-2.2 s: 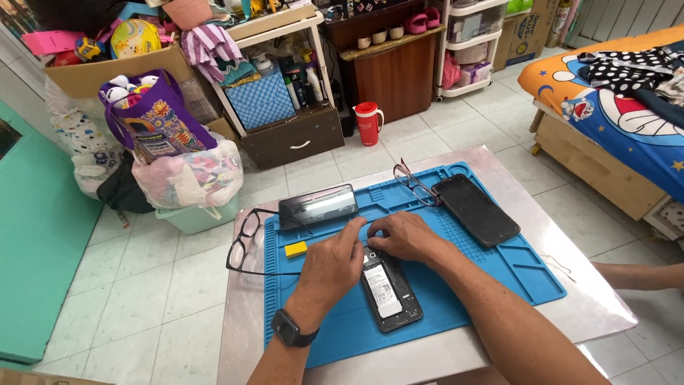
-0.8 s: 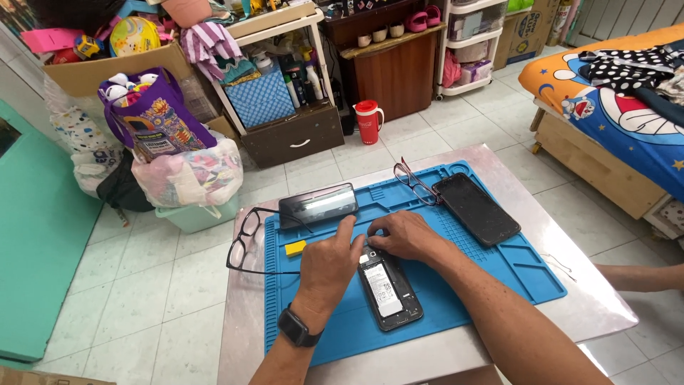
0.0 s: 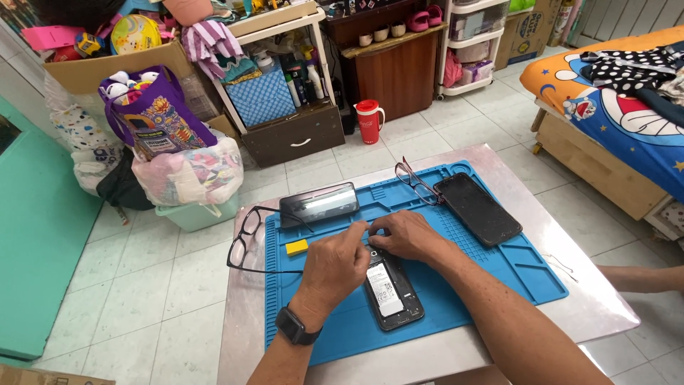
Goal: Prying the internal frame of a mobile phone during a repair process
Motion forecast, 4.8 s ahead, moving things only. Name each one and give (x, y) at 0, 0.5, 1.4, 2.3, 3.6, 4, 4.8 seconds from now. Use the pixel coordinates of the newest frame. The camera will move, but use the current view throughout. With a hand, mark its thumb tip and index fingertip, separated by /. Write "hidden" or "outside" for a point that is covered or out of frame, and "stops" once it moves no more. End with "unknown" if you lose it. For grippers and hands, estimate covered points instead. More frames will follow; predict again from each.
left hand: (359, 242)/(366, 230) (360, 240)/(364, 225) (358, 240)/(366, 229) (361, 240)/(364, 225) (360, 239)/(359, 227) (359, 239)/(361, 227) (348, 231)/(355, 218)
right hand: (371, 236)/(371, 235) (371, 236)/(371, 235) (372, 236)/(371, 236) (371, 236)/(371, 236) (375, 228)/(377, 228) (377, 220)/(377, 224) (368, 226)/(389, 236)

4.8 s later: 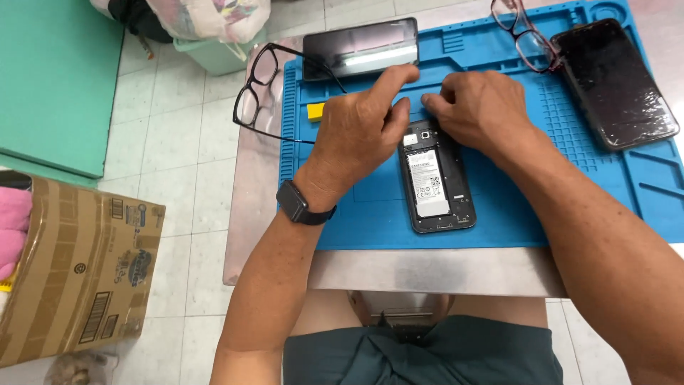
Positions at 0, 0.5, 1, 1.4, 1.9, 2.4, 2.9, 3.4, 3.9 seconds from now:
opened black phone with exposed white battery: (436, 175) (437, 176) (438, 176) (437, 176) (440, 182) (439, 187) stops
left hand: (400, 98)/(415, 77) (396, 103)/(416, 78) (405, 103)/(424, 81) (402, 106)/(425, 85) (426, 110)/(431, 75) (416, 120)/(419, 90) (407, 123)/(428, 100) (410, 118)/(429, 103) (417, 119)/(422, 94)
right hand: (427, 95)/(454, 113) (437, 100)/(452, 112) (439, 100)/(455, 114) (437, 100)/(452, 111) (435, 101)/(449, 106) (435, 108)/(451, 122) stops

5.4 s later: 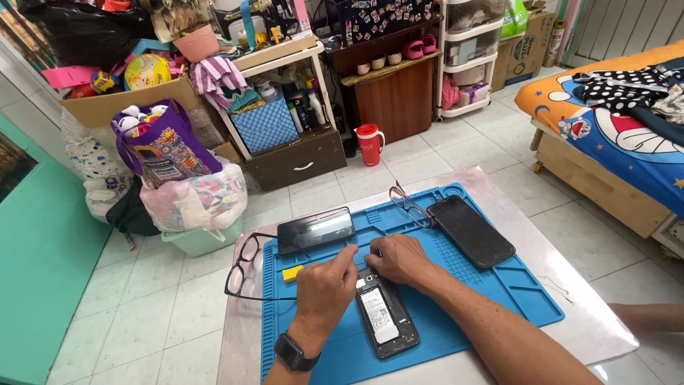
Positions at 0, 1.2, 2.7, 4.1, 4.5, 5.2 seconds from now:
left hand: (346, 260)/(356, 249) (361, 263)/(360, 246) (359, 267)/(364, 250) (358, 267)/(366, 248) (368, 265)/(362, 249) (354, 265)/(362, 247)

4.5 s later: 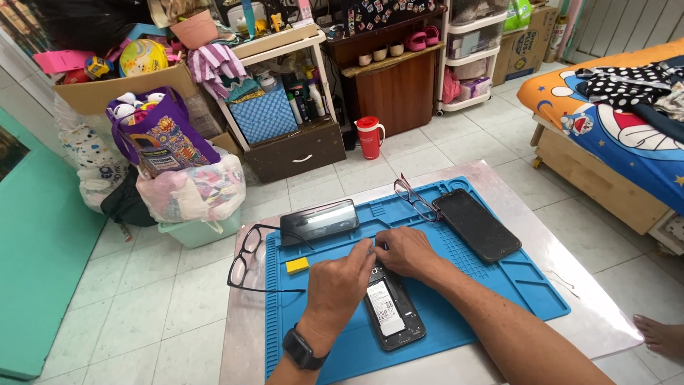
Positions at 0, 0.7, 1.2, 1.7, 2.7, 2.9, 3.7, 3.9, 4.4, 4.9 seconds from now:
left hand: (373, 258)/(368, 242) (360, 257)/(368, 239) (361, 257)/(367, 245) (358, 256)/(365, 242) (351, 260)/(363, 237) (353, 259)/(361, 235) (363, 253)/(360, 242) (355, 252)/(362, 241) (355, 259)/(366, 245) (371, 260)/(372, 237)

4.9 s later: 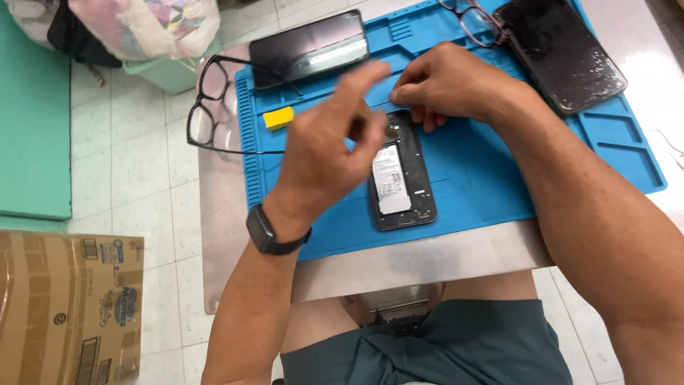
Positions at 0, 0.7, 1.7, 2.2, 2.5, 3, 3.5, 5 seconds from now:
opened black phone with exposed white battery: (400, 170) (401, 173) (393, 175) (397, 176) (396, 173) (402, 193) (400, 185) (384, 190)
thin translucent plastic pry sheet: (385, 130) (400, 153) hidden hidden (411, 167) hidden hidden hidden
left hand: (381, 113)/(387, 71) (395, 126)/(413, 86) (426, 142)/(411, 132) (429, 126)/(426, 126) (419, 130)/(432, 114) (446, 116)/(451, 88) (429, 138)/(450, 106) (428, 145)/(407, 151)
right hand: (392, 97)/(399, 109) (398, 108)/(408, 119) (397, 123)/(390, 115) (413, 110)/(418, 117) (388, 106)/(403, 120) (398, 112)/(392, 114) (412, 115)/(396, 115) (392, 119)/(383, 121)

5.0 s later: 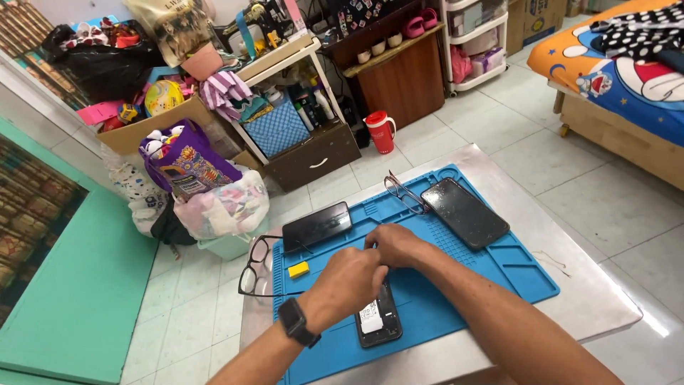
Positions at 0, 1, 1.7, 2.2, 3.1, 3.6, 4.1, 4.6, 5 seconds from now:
opened black phone with exposed white battery: (375, 308) (378, 301) (381, 305) (383, 312) (380, 299) (380, 298) (387, 315) stops
left hand: (384, 268)/(375, 274) (380, 265)/(380, 252) (384, 259)/(372, 235) (386, 258)/(375, 243) (382, 250)/(366, 225) (365, 253)/(370, 241) (374, 252)/(379, 234) (379, 256)/(378, 245) (375, 253)/(371, 235)
right hand: (372, 256)/(368, 258) (385, 242)/(385, 249) (383, 255)/(391, 252) (384, 253)/(386, 254) (363, 246)/(374, 255) (375, 254)/(383, 252) (380, 249)/(376, 252) (385, 250)/(376, 251) (380, 246)/(377, 253)

